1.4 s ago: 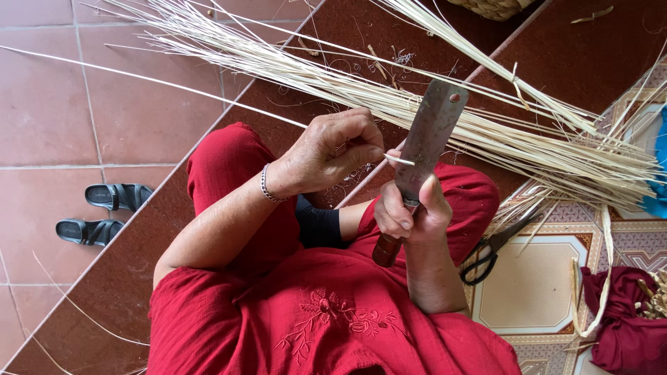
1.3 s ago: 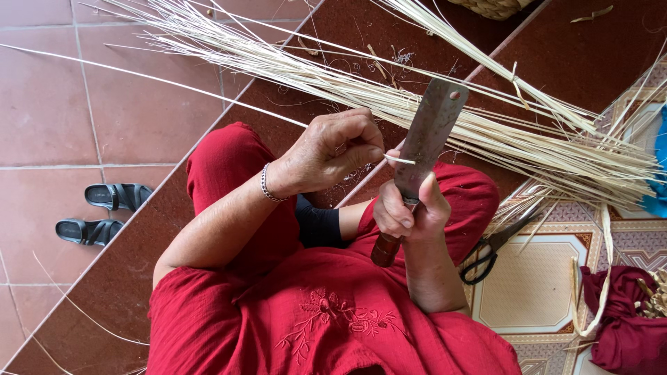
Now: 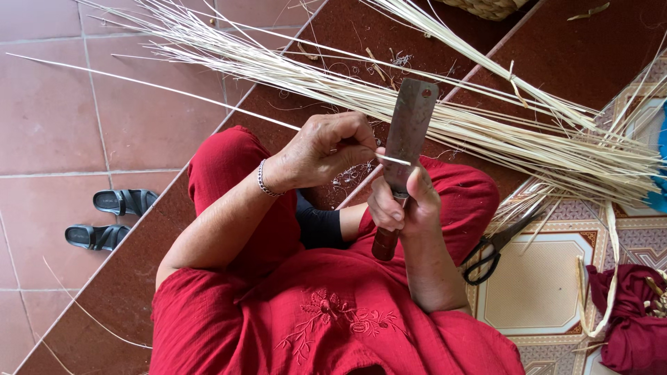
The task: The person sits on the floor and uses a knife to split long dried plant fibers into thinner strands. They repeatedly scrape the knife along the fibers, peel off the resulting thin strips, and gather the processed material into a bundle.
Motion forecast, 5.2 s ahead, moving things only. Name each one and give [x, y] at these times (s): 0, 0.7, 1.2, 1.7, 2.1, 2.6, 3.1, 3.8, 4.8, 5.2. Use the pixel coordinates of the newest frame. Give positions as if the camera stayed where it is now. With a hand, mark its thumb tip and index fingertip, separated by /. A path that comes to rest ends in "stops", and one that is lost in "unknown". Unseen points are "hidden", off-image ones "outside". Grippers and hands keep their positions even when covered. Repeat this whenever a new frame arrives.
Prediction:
cleaver knife with wooden handle: [402, 161] [408, 250] [427, 278] [448, 309] [466, 336] [437, 229] [423, 166] [412, 128] [519, 148] [425, 179]
long pale plant fiber strip: [214, 102] [281, 120] [260, 145] [277, 147] [302, 158] [323, 176] [326, 179] [336, 174] [351, 138] [358, 136]
left hand: [372, 157]/[364, 151] [356, 242]/[368, 242] [312, 351]/[341, 341] [363, 326]/[378, 331] [380, 325]/[399, 324] [368, 310]/[369, 276] [358, 262]/[364, 258] [350, 202]/[345, 201] [345, 142]/[351, 139] [358, 141]/[345, 136]
right hand: [423, 174]/[381, 151] [446, 254]/[398, 269] [484, 364]/outside [483, 359]/[428, 373] [490, 327]/[431, 342] [464, 233]/[403, 222] [450, 178]/[399, 166] [432, 117]/[389, 114] [515, 147]/[452, 114] [438, 185]/[396, 153]

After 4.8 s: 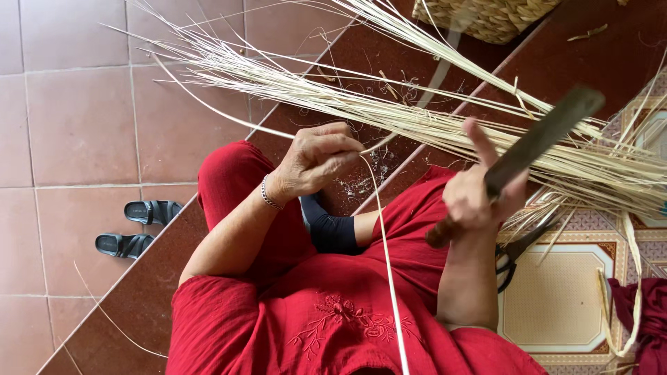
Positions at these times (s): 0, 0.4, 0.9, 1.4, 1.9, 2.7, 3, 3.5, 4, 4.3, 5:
cleaver knife with wooden handle: [518, 161] [429, 191] [398, 162] [397, 149] [399, 129] [415, 134] [399, 148] [402, 157] [399, 159] [411, 164] [401, 183]
long pale plant fiber strip: [360, 154] [366, 152] [362, 162] [349, 153] [331, 136] [353, 109] [366, 127] [385, 141] [384, 151] [383, 150] [359, 170]
left hand: [354, 157]/[359, 154] [365, 156]/[354, 152] [351, 140]/[347, 160] [351, 132]/[343, 156] [335, 129]/[337, 122] [348, 115]/[351, 109] [372, 134]/[372, 126] [394, 161]/[408, 142] [397, 166]/[417, 147] [368, 150]/[373, 133] [370, 174]/[367, 170]
right hand: [515, 161]/[454, 131] [441, 196]/[402, 167] [421, 158]/[375, 154] [414, 134]/[378, 134] [413, 111]/[386, 113] [432, 121]/[394, 113] [420, 141]/[381, 130] [426, 153]/[389, 157] [424, 157]/[398, 189] [435, 161]/[388, 145] [419, 190]/[378, 173]

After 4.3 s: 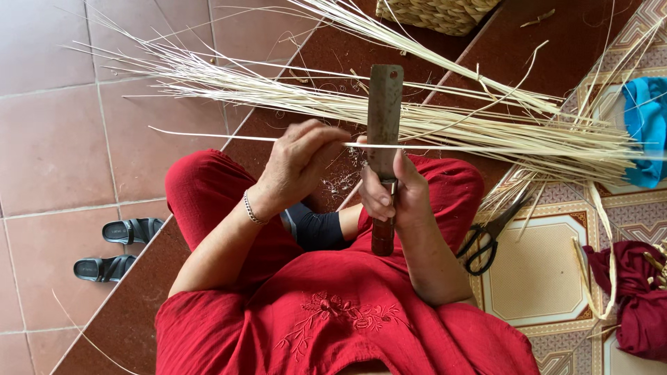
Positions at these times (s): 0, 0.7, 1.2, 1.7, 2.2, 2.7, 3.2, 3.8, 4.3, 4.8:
cleaver knife with wooden handle: [382, 156] [374, 175] [386, 223] [403, 291] [373, 195] [346, 167] [356, 129] [379, 107] [363, 132] [317, 129]
long pale plant fiber strip: [354, 145] [332, 167] [311, 341] [318, 256] [323, 246] [319, 219] [316, 183] [310, 150] [280, 124] [285, 123]
left hand: [339, 146]/[343, 129] [343, 170]/[340, 166] [306, 345]/[314, 318] [307, 258]/[312, 239] [309, 250]/[315, 246] [301, 202]/[292, 217] [300, 160]/[294, 181] [298, 135]/[293, 148] [269, 127]/[278, 132] [275, 113]/[278, 120]
right hand: [405, 152]/[359, 140] [392, 181]/[351, 168] [373, 363]/[326, 351] [416, 299]/[357, 297] [394, 197]/[343, 195] [367, 161]/[324, 162] [370, 117]/[341, 117] [389, 88]/[368, 90] [378, 126]/[332, 116] [329, 115]/[293, 116]

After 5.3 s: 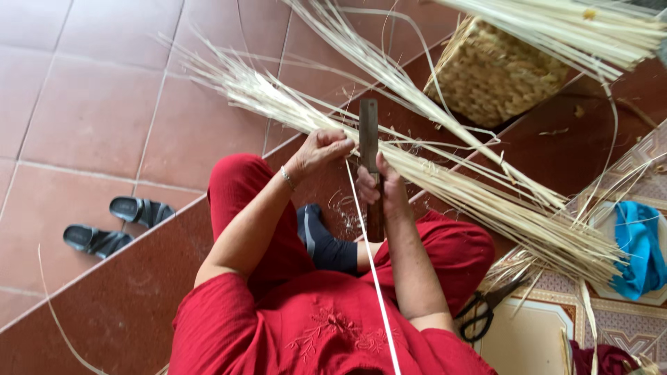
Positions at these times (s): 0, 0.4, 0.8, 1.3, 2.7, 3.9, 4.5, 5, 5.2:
cleaver knife with wooden handle: [371, 167] [372, 168] [383, 168] [421, 179] hidden [440, 243] [473, 238] [460, 208] [447, 201]
long pale plant fiber strip: [347, 158] [349, 158] [349, 155] [374, 169] [389, 320] [384, 260] [377, 244] [365, 217] [378, 219]
left hand: [349, 144]/[340, 156] [356, 143]/[350, 154] [350, 142]/[345, 153] [348, 148]/[350, 147] [409, 314]/[411, 291] [391, 254]/[386, 252] [378, 237]/[375, 233] [368, 213]/[361, 213] [366, 205]/[360, 205]
right hand: [386, 152]/[359, 149] [384, 146]/[366, 160] [396, 146]/[374, 142] [440, 171]/[415, 155] [439, 362]/[383, 348] [459, 248]/[427, 229] [488, 249]/[457, 225] [475, 209]/[448, 194] [466, 199]/[441, 186]

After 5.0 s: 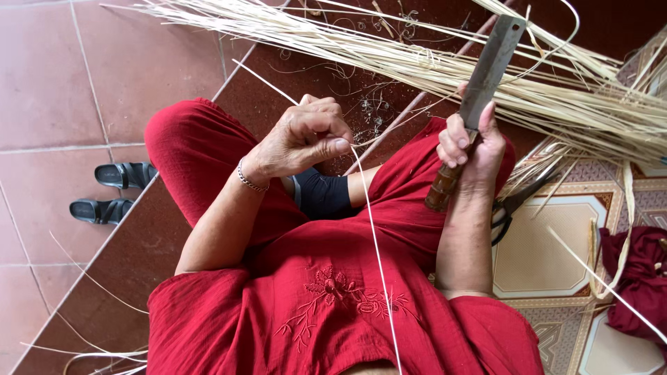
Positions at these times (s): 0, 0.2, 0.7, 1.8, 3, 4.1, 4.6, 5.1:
cleaver knife with wooden handle: [476, 107] [460, 97] [500, 112] [362, 133] [386, 97] [399, 79] [405, 73] [406, 76]
long pale plant fiber strip: [352, 148] [371, 144] [335, 116] [348, 117] [333, 101] [319, 87] [275, 81] [321, 82]
left hand: [349, 149]/[343, 149] [346, 138]/[341, 137] [328, 117]/[327, 115] [342, 121]/[332, 122] [322, 103]/[323, 102] [312, 98]/[318, 86] [247, 72]/[252, 75] [261, 74]/[261, 75]
right hand: [497, 105]/[460, 89] [486, 90]/[451, 78] [503, 116]/[455, 83] [378, 128]/[351, 121] [398, 77]/[369, 79] [410, 58]/[390, 60] [418, 54]/[397, 54] [426, 62]/[393, 58]

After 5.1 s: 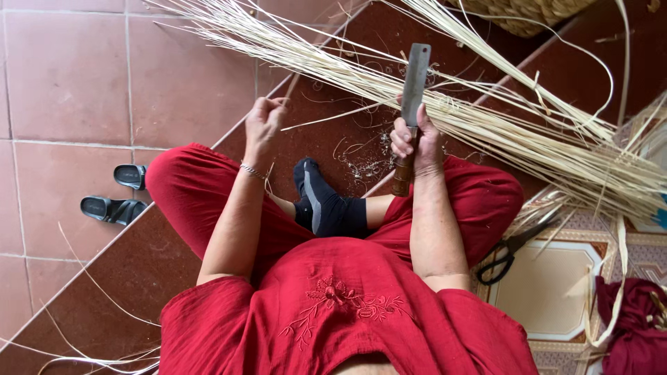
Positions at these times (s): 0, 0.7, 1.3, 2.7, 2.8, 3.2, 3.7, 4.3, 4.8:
cleaver knife with wooden handle: [410, 117] [431, 119] [435, 110] [420, 122] [434, 119] [380, 132] [383, 147] [409, 130] [363, 140]
long pale plant fiber strip: [333, 116] [346, 107] [321, 156] [327, 156] [327, 153] [349, 146] [341, 156] [287, 156] [323, 127]
left hand: [280, 105]/[280, 106] [282, 130]/[284, 128] [222, 202]/[226, 197] [266, 159]/[262, 163] [227, 160]/[225, 163] [288, 172]/[269, 139] [281, 172]/[282, 165] [89, 221]/[88, 217] [300, 156]/[291, 125]
right hand: [428, 106]/[399, 100] [449, 119]/[413, 93] [459, 105]/[412, 86] [439, 121]/[394, 127] [451, 119]/[405, 122] [401, 130]/[355, 135] [406, 144]/[362, 125] [428, 120]/[388, 113] [378, 131]/[340, 134]

